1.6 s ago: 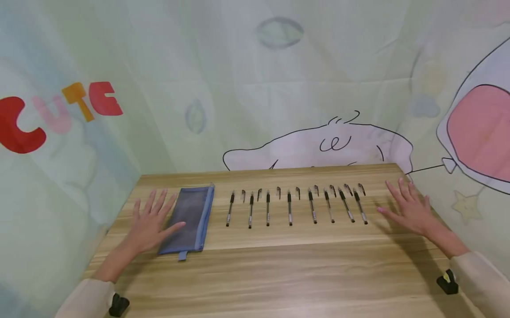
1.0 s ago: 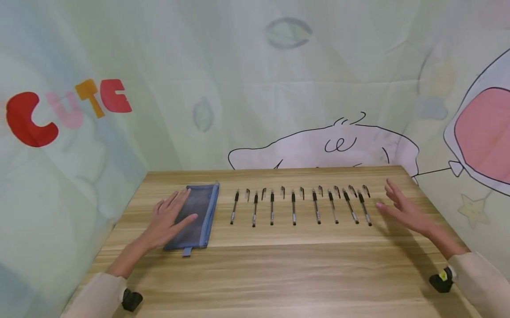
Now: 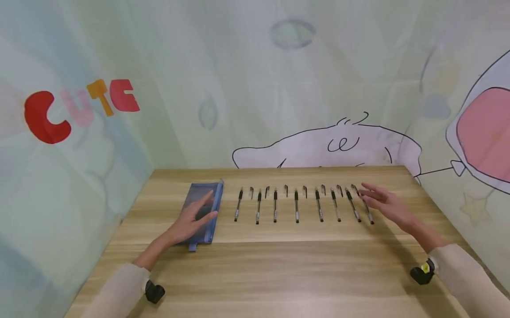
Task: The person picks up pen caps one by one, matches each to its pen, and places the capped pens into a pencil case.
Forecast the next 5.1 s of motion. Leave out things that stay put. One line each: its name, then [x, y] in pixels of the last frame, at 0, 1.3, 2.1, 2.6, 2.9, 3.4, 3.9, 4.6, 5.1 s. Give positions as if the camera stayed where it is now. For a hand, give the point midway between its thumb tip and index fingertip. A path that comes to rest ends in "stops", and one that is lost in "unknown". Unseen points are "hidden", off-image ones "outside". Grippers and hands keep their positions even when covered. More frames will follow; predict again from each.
left hand: [205, 201] [231, 201] [231, 199] [232, 199] [233, 199] [231, 203] stops
right hand: [351, 190] [315, 188] [304, 184] [298, 182] [291, 181] [279, 178] [265, 179] [242, 186] [242, 193]

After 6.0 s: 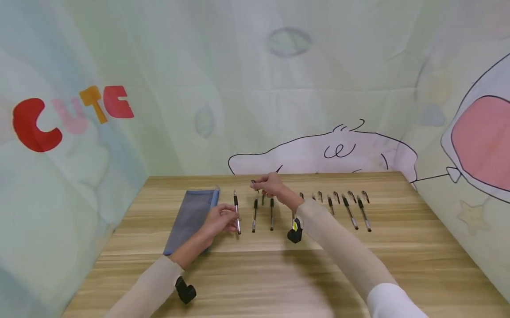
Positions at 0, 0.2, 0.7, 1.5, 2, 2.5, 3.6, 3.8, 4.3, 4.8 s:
black gel pen: [237, 213] [242, 213] [250, 215] [260, 217] [262, 217] [262, 215] [266, 209] [266, 208] [264, 202] [248, 201]
pen cap with black clip: [255, 185] [260, 183] [266, 185] [264, 184] [264, 186] [264, 188] [268, 185] [269, 184] [268, 180] [251, 181]
left hand: [229, 212] [233, 211] [242, 212] [252, 213] [253, 213] [254, 210] [258, 206] [258, 204] [256, 200] [241, 198]
right hand: [243, 186] [249, 183] [254, 185] [253, 182] [255, 184] [256, 187] [258, 183] [258, 183] [257, 179] [266, 184]

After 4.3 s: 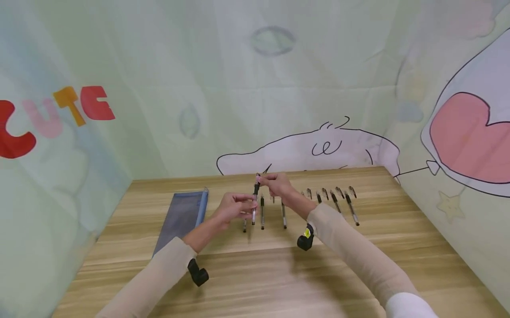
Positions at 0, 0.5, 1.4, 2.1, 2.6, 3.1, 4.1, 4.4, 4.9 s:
black gel pen: [255, 202] [239, 202] [224, 215] [220, 211] stops
pen cap with black clip: [258, 179] [240, 181] [223, 197] stops
left hand: [246, 200] [231, 198] [216, 212] [213, 204] [233, 199] [239, 206] [236, 202] [236, 204] [234, 211]
right hand: [247, 179] [256, 184] [269, 185] [267, 186] [253, 186] [252, 186] [248, 191] [246, 194] [245, 197]

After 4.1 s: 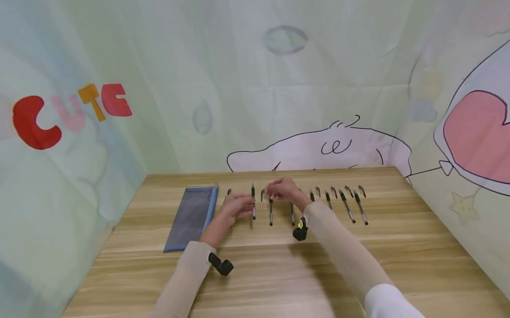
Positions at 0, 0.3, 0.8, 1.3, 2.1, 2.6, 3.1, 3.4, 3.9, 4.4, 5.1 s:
black gel pen: [253, 202] [254, 204] [251, 211] [248, 208] [246, 206] [252, 208] [258, 213] [261, 215] [263, 217] [263, 215] [259, 213]
pen cap with black clip: [262, 194] [262, 194] [261, 196] [259, 196] [262, 188] [264, 186] [265, 185] [264, 185] [264, 184] [263, 188] [261, 190]
left hand: [245, 198] [245, 200] [243, 206] [239, 203] [238, 201] [244, 203] [251, 208] stops

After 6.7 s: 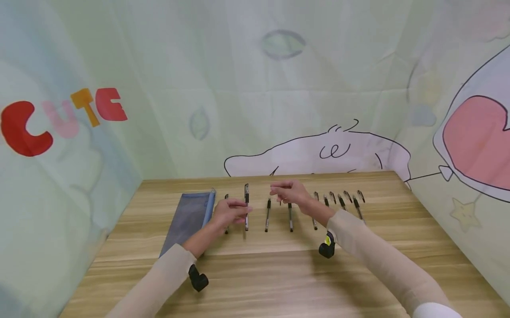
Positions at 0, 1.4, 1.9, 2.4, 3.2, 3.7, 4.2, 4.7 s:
left hand: [240, 207] [235, 207] [252, 209] [260, 212] [256, 211] [250, 211] [252, 217] [255, 216]
right hand: [262, 187] [276, 190] [280, 192] [283, 192] [281, 192] [275, 192] [271, 190] [266, 196]

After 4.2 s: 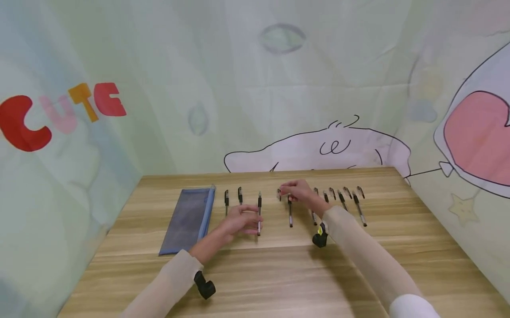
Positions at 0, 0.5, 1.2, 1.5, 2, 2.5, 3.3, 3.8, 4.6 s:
black gel pen: [259, 214] [263, 215] [262, 211] [261, 211] [265, 212] [270, 212] stops
pen cap with black clip: [279, 194] [277, 195] [273, 195] [271, 195] [278, 185] [275, 183] [273, 185] [273, 185] [271, 192]
left hand: [252, 213] [255, 213] [254, 210] [254, 209] [258, 210] [262, 211] [263, 213] [264, 211] [264, 215]
right hand: [271, 187] [266, 193] [262, 193] [261, 194] [267, 186] [265, 182] [263, 185] [264, 184] [260, 191]

